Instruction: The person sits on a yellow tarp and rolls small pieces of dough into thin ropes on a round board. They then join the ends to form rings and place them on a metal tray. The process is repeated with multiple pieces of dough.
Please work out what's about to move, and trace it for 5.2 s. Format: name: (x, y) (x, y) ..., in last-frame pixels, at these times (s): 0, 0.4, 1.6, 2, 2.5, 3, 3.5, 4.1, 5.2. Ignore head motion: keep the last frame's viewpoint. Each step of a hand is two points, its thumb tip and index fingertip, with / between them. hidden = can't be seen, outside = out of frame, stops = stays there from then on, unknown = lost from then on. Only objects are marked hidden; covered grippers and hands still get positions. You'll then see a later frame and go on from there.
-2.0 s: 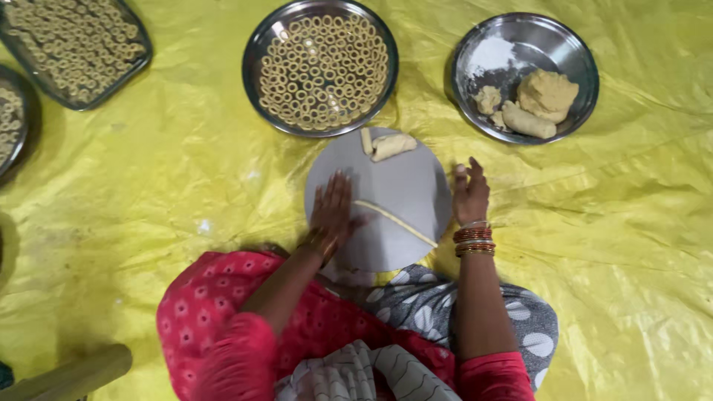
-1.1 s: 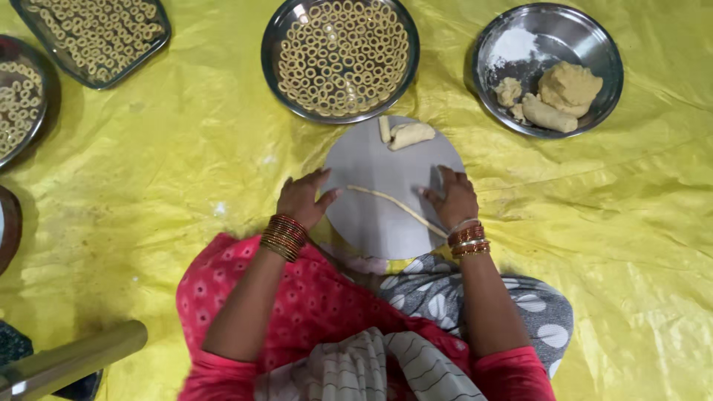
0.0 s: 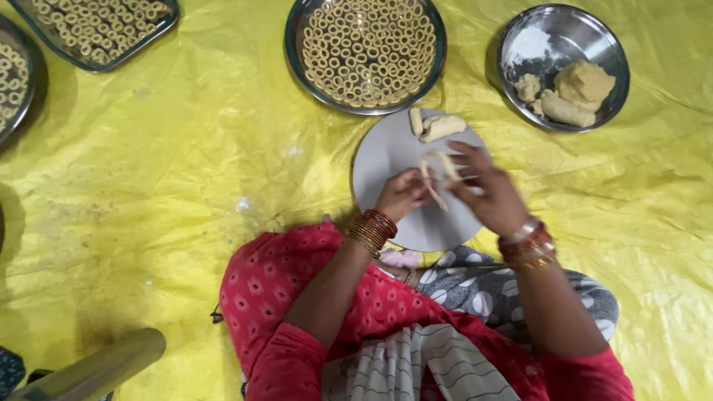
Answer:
thin dough rope: (437, 163) (433, 168) (435, 167) (429, 178) (427, 172) (463, 164) (467, 179) (436, 185) (426, 192)
small dough strip: hidden hidden hidden hidden hidden (395, 175) (393, 177) (417, 184) (417, 129)
left hand: (425, 185)/(427, 176) (401, 185)/(402, 170) (425, 197)/(428, 181) (427, 183)/(425, 172) (405, 173)/(403, 165) (391, 177)/(388, 166) (393, 177)/(395, 169) (424, 190)/(424, 180) (418, 139)/(411, 122)
right hand: (447, 187)/(450, 150) (448, 188)/(454, 175) (436, 200)/(431, 193) (451, 190)/(453, 157) (456, 179)/(450, 171) (487, 165)/(482, 163) (472, 169)/(462, 162) (438, 192)/(435, 180) (428, 202)/(436, 190)

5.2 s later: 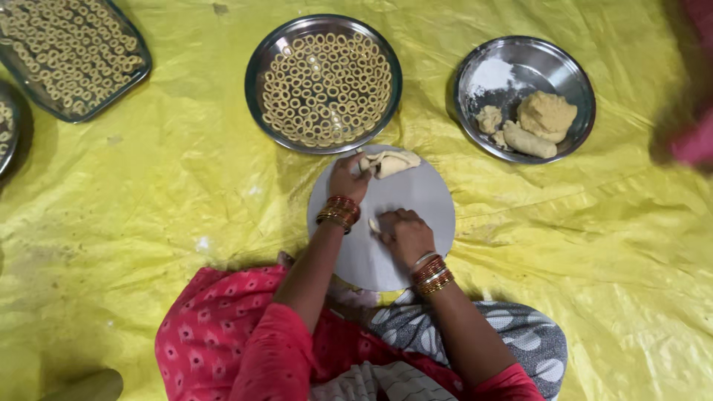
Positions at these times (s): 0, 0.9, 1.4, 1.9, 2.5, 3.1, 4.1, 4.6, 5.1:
thin dough rope: (374, 226) (388, 222) (383, 211) (419, 185) (388, 216) (384, 222) (405, 203) (403, 212) (403, 221)
left hand: (370, 171)/(363, 155) (337, 237)/(317, 186) (328, 205)/(322, 183) (326, 208)/(321, 184) (328, 204)/(318, 177) (340, 233)/(317, 178) (325, 201)/(319, 180) stops
right hand: (375, 237)/(386, 224) (352, 214)/(389, 187) (364, 221)/(398, 193) (430, 149)/(472, 136) (368, 235)/(410, 210) (346, 214)/(381, 187) (363, 195)/(406, 174) (362, 207)/(402, 183) (357, 207)/(388, 180)

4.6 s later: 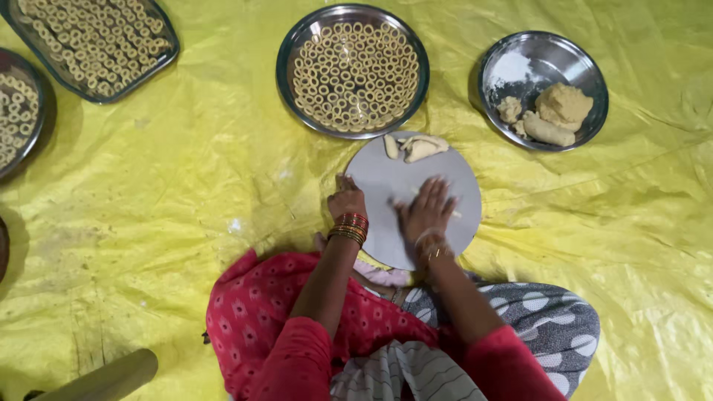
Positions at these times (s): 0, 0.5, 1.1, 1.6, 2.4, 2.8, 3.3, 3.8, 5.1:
thin dough rope: (437, 203) (435, 211) (433, 212) (434, 220) (434, 206) (403, 232) (413, 211) (416, 192) (416, 211)
right hand: (397, 198)/(434, 176) (390, 198)/(420, 173) (379, 207)/(410, 178) (378, 227)/(408, 197) (396, 207)/(431, 181) (404, 236)/(427, 205) (435, 218)/(433, 208) (404, 205)/(431, 171) (408, 243)/(434, 210)

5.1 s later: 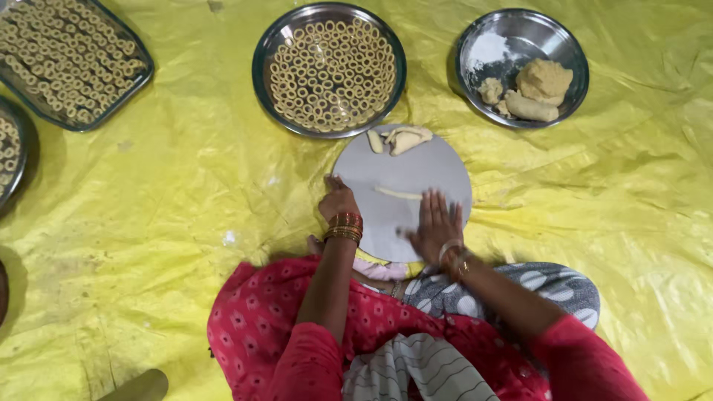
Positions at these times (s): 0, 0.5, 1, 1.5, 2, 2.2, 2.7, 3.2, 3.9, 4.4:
thin dough rope: (408, 196) (410, 199) (401, 186) (394, 195) (400, 199) (410, 180) (414, 179) (415, 175) (404, 173) (404, 186)
right hand: (403, 229)/(426, 193) (407, 230)/(434, 193) (387, 210)/(411, 171) (379, 228)/(407, 192) (382, 234)/(408, 197) (399, 196)/(430, 165) (406, 195)/(440, 168) (405, 196)/(439, 168) (381, 191)/(414, 161) (375, 204)/(402, 168)

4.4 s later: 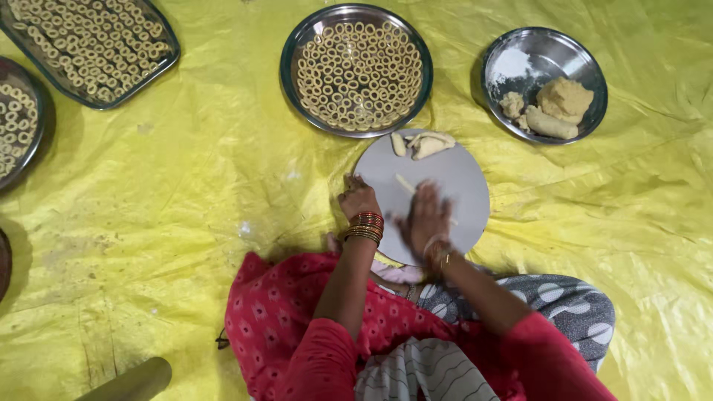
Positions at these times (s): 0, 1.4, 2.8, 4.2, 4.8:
thin dough rope: (424, 198) (422, 212) (433, 213) (438, 211) (432, 221)
right hand: (394, 213)/(424, 180) (405, 243)/(434, 210) (393, 249)/(426, 222) (386, 201)/(418, 177) (379, 208)/(410, 178)

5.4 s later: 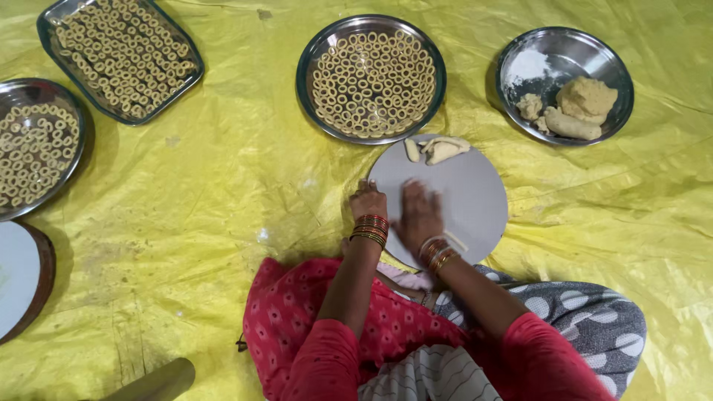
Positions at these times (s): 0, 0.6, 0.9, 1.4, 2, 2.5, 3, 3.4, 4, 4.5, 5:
thin dough rope: (435, 222) (420, 223) (420, 221) (426, 224) (433, 213) (451, 190) (421, 218) (428, 214) (437, 200) (444, 192) (448, 200)
right hand: (393, 221)/(410, 183) (397, 222)/(412, 186) (400, 231)/(428, 196) (389, 233)/(408, 191) (397, 217)/(426, 185) (445, 178)/(478, 154) (408, 242)/(435, 208) (402, 230)/(435, 201) (414, 200)/(453, 180) (434, 181)/(472, 160) (411, 195)/(446, 171)

